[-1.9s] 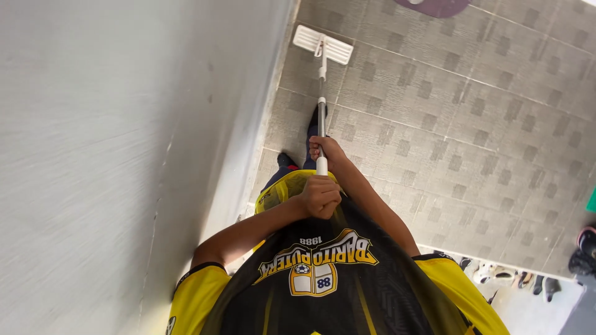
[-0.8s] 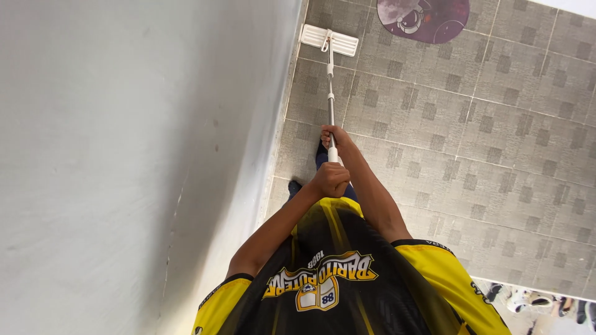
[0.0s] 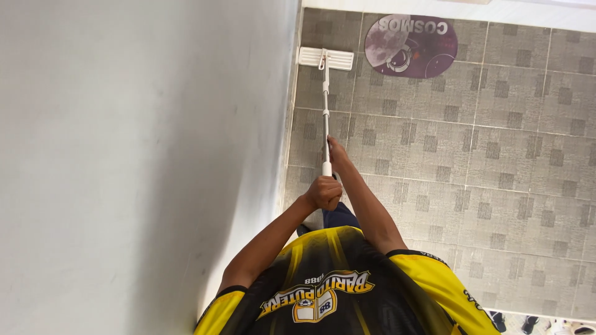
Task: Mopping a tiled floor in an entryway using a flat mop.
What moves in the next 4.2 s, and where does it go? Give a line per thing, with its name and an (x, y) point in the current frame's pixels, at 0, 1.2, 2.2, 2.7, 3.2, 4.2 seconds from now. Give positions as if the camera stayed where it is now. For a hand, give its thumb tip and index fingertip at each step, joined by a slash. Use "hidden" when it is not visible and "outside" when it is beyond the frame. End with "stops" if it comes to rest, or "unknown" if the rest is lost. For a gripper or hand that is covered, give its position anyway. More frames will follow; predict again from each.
white flat mop with metal handle: (326, 112) (306, 37) (319, 103) (330, 129) (377, 163) (479, 223)
left hand: (339, 191)/(336, 193) (295, 92)/(294, 102) (329, 165)/(328, 171) (312, 199)/(314, 203) (376, 235)/(379, 238) (536, 332)/(522, 326)
right hand: (328, 133)/(323, 142) (307, 121)/(315, 109) (304, 140)/(313, 142) (304, 175)/(311, 177) (351, 208)/(359, 207) (451, 253)/(462, 263)

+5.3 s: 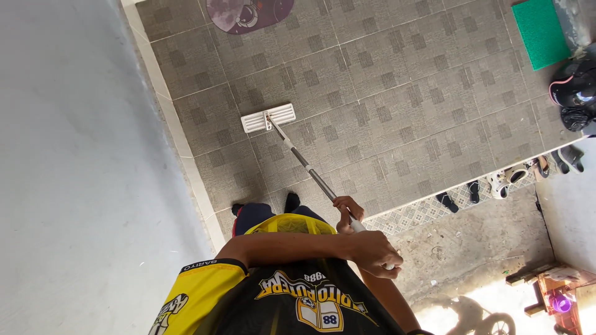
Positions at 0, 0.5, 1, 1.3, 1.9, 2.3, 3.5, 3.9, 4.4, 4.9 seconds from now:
white flat mop with metal handle: (308, 167) (277, 138) (251, 91) (243, 79) (238, 70) (245, 89) (309, 180) (282, 168) (287, 129) (300, 92)
left hand: (394, 275)/(384, 267) (347, 234)/(341, 231) (309, 178)/(302, 177) (296, 159)/(291, 159) (287, 148)/(282, 147) (293, 170)/(289, 167) (347, 265)/(334, 267) (314, 259)/(305, 261) (322, 215)/(314, 217) (343, 165)/(334, 166)
right hand: (343, 204)/(336, 206) (306, 176)/(303, 178) (271, 130)/(271, 131) (262, 116)/(263, 117) (255, 110)/(256, 108) (263, 132)/(262, 126) (302, 206)/(316, 210) (281, 200)/(292, 204) (291, 166)/(294, 166) (302, 129)/(305, 128)

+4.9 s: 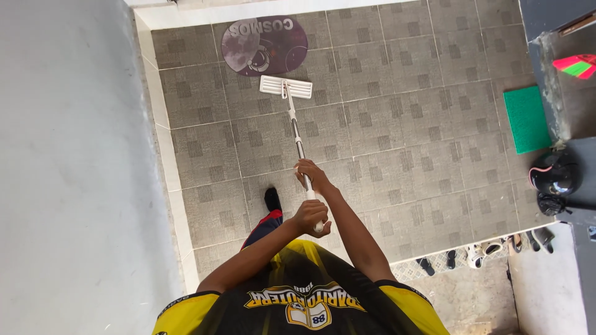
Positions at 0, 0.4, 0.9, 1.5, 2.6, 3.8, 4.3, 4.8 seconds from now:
white flat mop with metal handle: (298, 140) (306, 115) (317, 127) (375, 146) (378, 205) (372, 181) (358, 138) (339, 98)
left hand: (329, 221)/(319, 221) (339, 189)/(330, 188) (351, 205)/(343, 202) (431, 212)/(421, 211) (410, 257)/(405, 254) (367, 236)/(368, 229) (343, 192)/(345, 185) (327, 151)/(322, 146)
right hand: (295, 173)/(298, 172) (301, 146)/(304, 146) (319, 167)/(319, 163) (358, 169)/(365, 171) (475, 271)/(476, 252) (418, 257)/(422, 266) (385, 212)/(393, 219) (337, 168)/(352, 175)

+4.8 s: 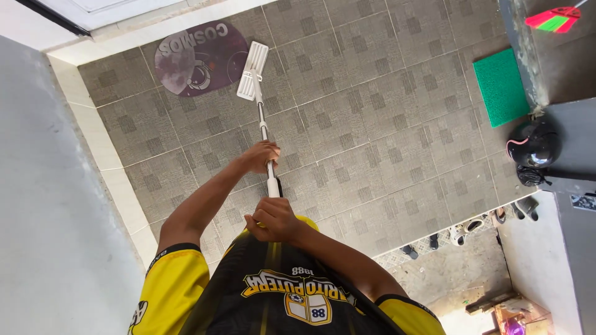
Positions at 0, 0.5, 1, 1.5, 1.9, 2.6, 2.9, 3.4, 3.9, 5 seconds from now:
white flat mop with metal handle: (263, 124) (274, 104) (269, 114) (281, 144) (303, 167) (370, 213) (375, 216) (384, 231) (359, 216) (299, 111)
left hand: (275, 169)/(268, 165) (296, 132)/(291, 132) (282, 134)/(280, 133) (290, 159)/(287, 165) (312, 176)/(303, 181) (381, 225)/(372, 229) (392, 243)/(382, 243) (396, 265)/(386, 263) (371, 246)/(360, 248) (310, 164)/(314, 157)
right hand: (246, 216)/(261, 222) (288, 161)/(299, 170) (261, 190)/(270, 190) (281, 230)/(288, 228) (320, 243)/(318, 244) (431, 297)/(427, 292) (439, 303)/(436, 292) (434, 326)/(438, 317) (392, 307)/(399, 303) (321, 197)/(322, 191)

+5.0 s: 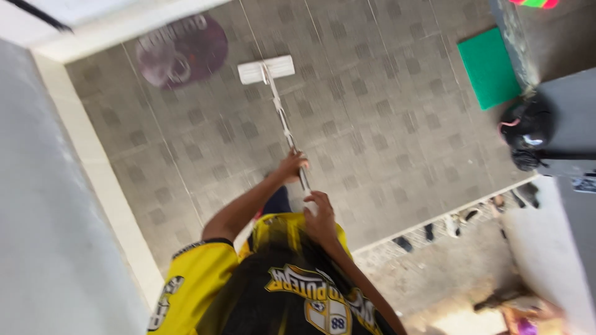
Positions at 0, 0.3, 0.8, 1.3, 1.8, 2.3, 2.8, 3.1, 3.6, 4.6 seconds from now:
white flat mop with metal handle: (283, 118) (274, 102) (275, 87) (281, 40) (285, 34) (293, 50) (288, 65) (290, 81) (286, 112) (376, 181)
left hand: (302, 171)/(306, 164) (295, 149)/(299, 142) (298, 133)/(300, 122) (318, 104)/(301, 78) (322, 98)/(320, 77) (324, 114)/(322, 94) (318, 117)/(314, 104) (322, 128)/(317, 119) (329, 150)/(323, 146) (390, 187)/(385, 185)
right hand: (307, 208)/(307, 201) (288, 174)/(291, 165) (292, 153)/(296, 143) (309, 97)/(313, 90) (316, 92)/(320, 87) (323, 110)/(320, 107) (316, 114)/(313, 119) (322, 131)/(319, 137) (327, 162)/(330, 168) (440, 252)/(436, 263)

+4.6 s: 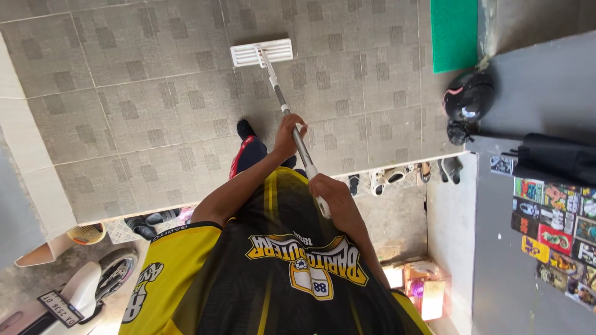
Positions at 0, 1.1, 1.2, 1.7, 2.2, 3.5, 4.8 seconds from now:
white flat mop with metal handle: (284, 108) (296, 118) (293, 112) (267, 67) (248, 9) outside outside
left hand: (307, 127)/(302, 125) (302, 144)/(302, 145) (299, 138)/(298, 138) (278, 100)/(277, 94) (263, 76)/(263, 61) outside outside
right hand: (319, 182)/(316, 195) (310, 218)/(318, 212) (306, 211)/(314, 205) (269, 155)/(275, 149) (249, 97)/(257, 96) outside outside

